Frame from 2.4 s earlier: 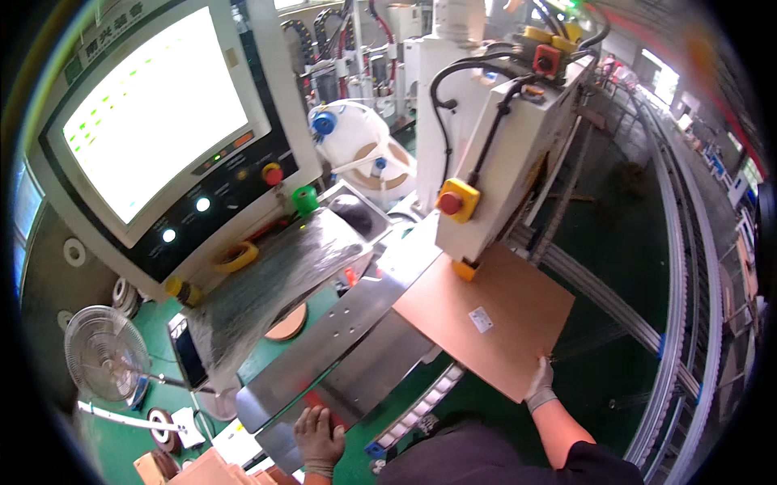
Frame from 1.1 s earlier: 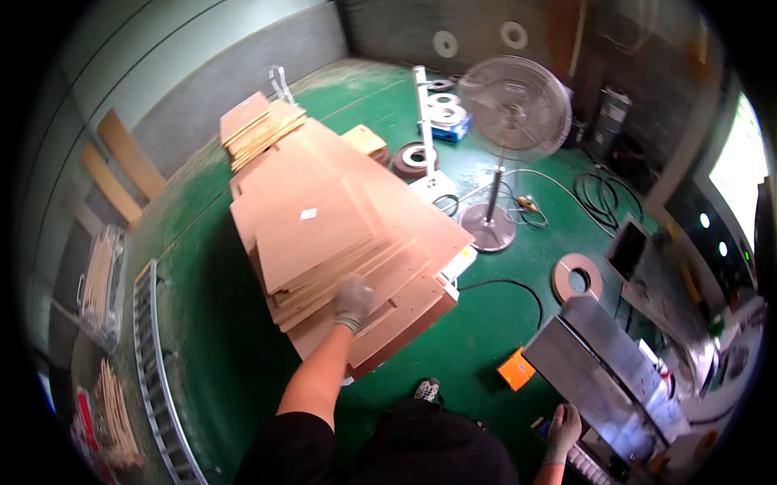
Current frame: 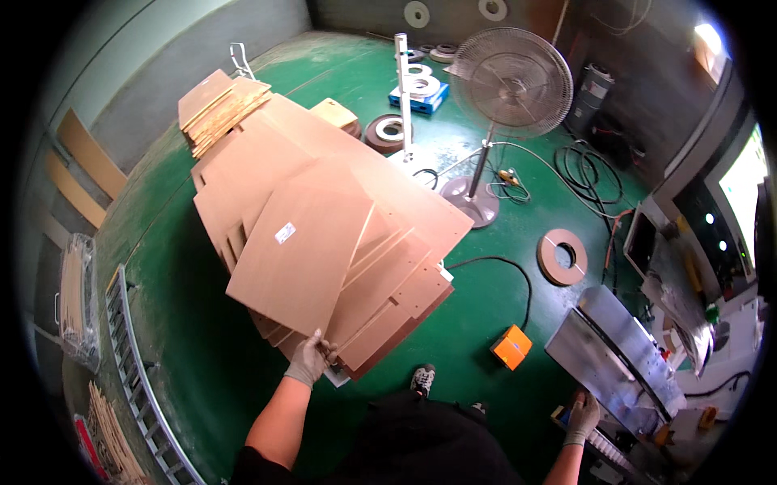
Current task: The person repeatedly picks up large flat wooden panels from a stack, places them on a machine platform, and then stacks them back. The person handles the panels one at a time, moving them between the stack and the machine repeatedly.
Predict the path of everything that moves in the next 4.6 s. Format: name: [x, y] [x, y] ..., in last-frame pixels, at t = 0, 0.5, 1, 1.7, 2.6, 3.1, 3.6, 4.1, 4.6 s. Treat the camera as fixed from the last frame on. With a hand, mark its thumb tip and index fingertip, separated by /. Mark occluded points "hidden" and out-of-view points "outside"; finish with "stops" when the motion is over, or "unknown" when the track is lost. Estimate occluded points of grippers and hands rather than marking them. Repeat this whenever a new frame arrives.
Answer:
small brown wooden panel with white label: [301, 255] [322, 252] [498, 325] [591, 441] [619, 450] [621, 465] [645, 481] hidden hidden
small brown wooden panel with white label: hidden hidden [331, 218] [331, 218] [331, 218] [331, 218] [331, 218] [331, 218] [322, 238]
left hand: [315, 329]/[320, 341] [315, 299]/[328, 293] [398, 337]/[407, 333] [592, 383]/[601, 378] [581, 373]/[592, 359] [580, 372]/[594, 358] [590, 372]/[601, 357] [494, 351]/[493, 327] [282, 297]/[265, 298]
right hand: [583, 394]/[584, 395] [576, 395]/[576, 398] [596, 385]/[582, 381] [547, 484]/[543, 480] outside outside outside [595, 412]/[594, 419] [600, 412]/[599, 415]

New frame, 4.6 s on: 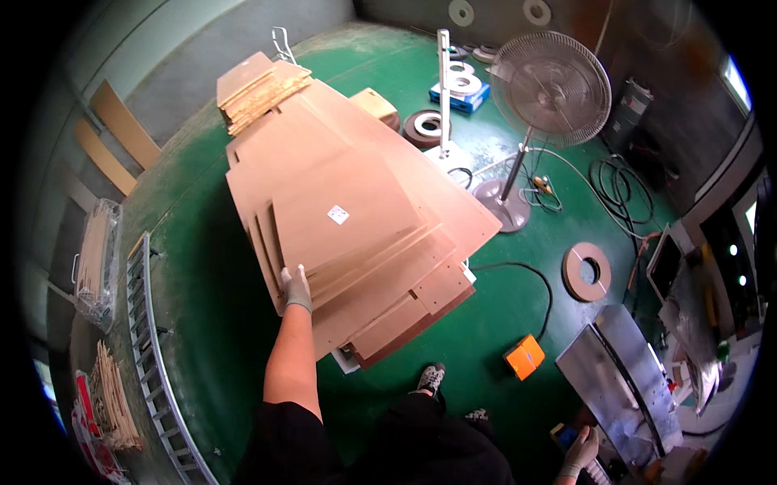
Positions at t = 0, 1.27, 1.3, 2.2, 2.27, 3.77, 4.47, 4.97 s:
small brown wooden panel with white label: [342, 216] [361, 250] [363, 251] [594, 458] [591, 470] outside hidden hidden
left hand: [299, 268]/[283, 267] [334, 296]/[352, 289] [335, 296]/[354, 288] [595, 387]/[604, 385] [597, 401]/[604, 400] [576, 391]/[588, 380] [453, 330]/[450, 321] [295, 269]/[286, 273]
right hand: [588, 426]/[588, 430] [585, 427]/[584, 431] [584, 427]/[583, 431] outside/[540, 479] outside outside [589, 436]/[590, 429] [584, 419]/[586, 422]

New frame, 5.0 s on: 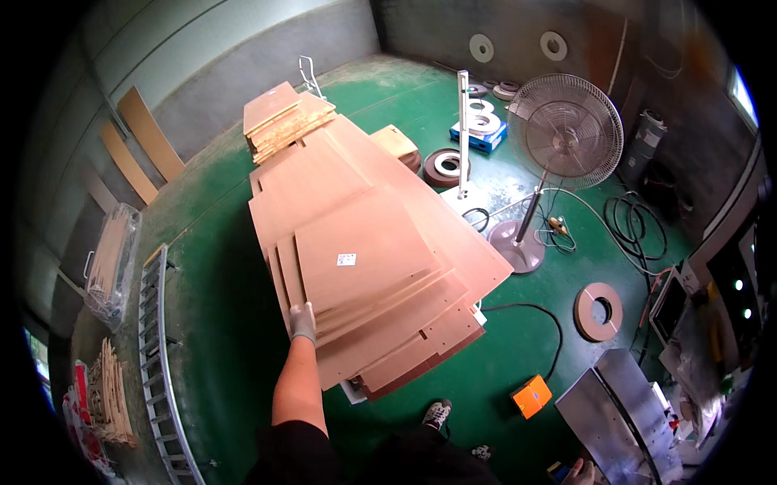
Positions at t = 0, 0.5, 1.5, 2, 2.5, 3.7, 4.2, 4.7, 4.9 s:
small brown wooden panel with white label: [361, 252] [359, 247] [405, 317] [571, 431] outside hidden hidden hidden hidden
left hand: [310, 302]/[301, 305] [356, 302]/[352, 312] [354, 353]/[362, 340] [518, 383]/[526, 372] [566, 390]/[560, 395] [548, 376]/[558, 357] [553, 381]/[558, 362] [508, 381]/[509, 368] [390, 326]/[388, 322]
right hand: [582, 457]/[584, 461] [585, 456]/[591, 457] [584, 443]/[581, 442] outside/[546, 478] outside outside unknown

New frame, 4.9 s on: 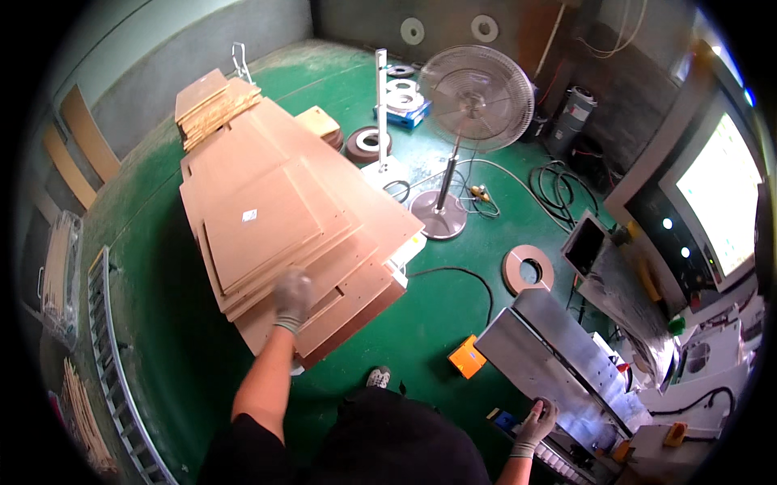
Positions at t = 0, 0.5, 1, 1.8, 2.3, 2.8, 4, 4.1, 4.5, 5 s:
pair of stacked brown wooden panels with white label: [261, 226] [262, 227] [270, 228] [292, 267] [311, 264] [447, 339] [554, 449] [557, 450] [575, 470] outside
left hand: [306, 282]/[304, 279] [230, 301]/[226, 302] [251, 291]/[243, 297] [300, 326]/[310, 325] [278, 306]/[288, 297] [376, 295]/[387, 296] [505, 374]/[516, 363] [505, 374]/[516, 364] [502, 372]/[514, 362] [505, 370]/[519, 358]
right hand: [539, 401]/[541, 401] [548, 399]/[551, 400] [544, 402]/[550, 402] [532, 404]/[543, 399] [531, 401]/[539, 397] [501, 394]/[497, 387] [502, 483]/[502, 471] outside/[506, 474] outside outside

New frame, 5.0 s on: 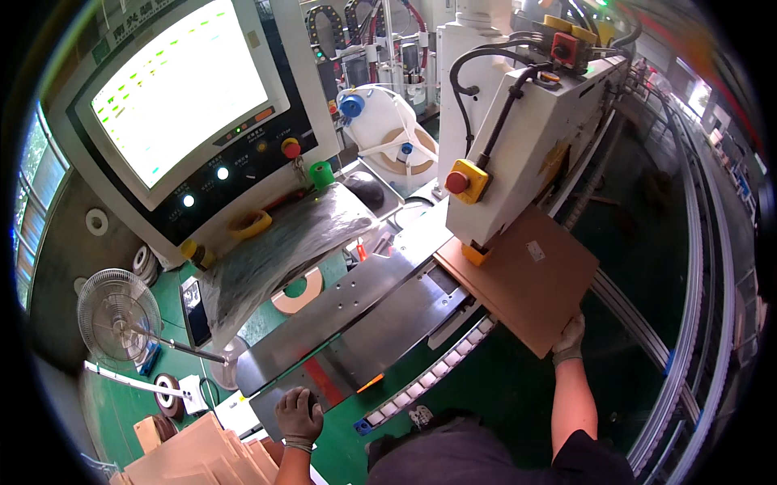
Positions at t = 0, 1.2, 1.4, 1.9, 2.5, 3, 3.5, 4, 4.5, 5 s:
large brown wooden panel with drilled holes and label: [176, 467] [176, 467] outside outside outside outside outside [251, 464] [366, 413] [427, 400]
left hand: [317, 408]/[306, 393] outside outside outside outside outside outside outside [258, 433]/[262, 439] [324, 393]/[315, 370]
right hand: [574, 304]/[564, 296] [389, 377]/[397, 367] [386, 375]/[393, 360] [429, 331]/[417, 321] [394, 355]/[404, 340] [288, 471]/[277, 459] outside [320, 465]/[334, 455] [467, 463]/[455, 464] [464, 481]/[453, 474]

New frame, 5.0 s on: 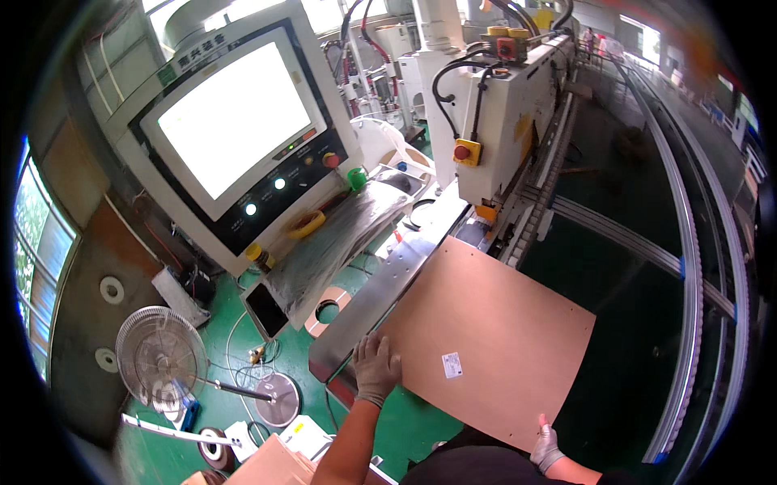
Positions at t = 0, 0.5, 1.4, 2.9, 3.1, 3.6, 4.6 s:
large brown wooden panel with drilled holes and label: [486, 339] [494, 319] [532, 247] hidden hidden hidden hidden
left hand: [396, 356]/[384, 338] [397, 366]/[381, 347] [397, 368]/[379, 353] outside outside outside outside
right hand: [542, 415]/[529, 418] [544, 404]/[543, 409] [597, 297]/[588, 298] [440, 336]/[446, 326] [446, 328]/[449, 316] [441, 326]/[448, 322] [363, 484]/[374, 478]

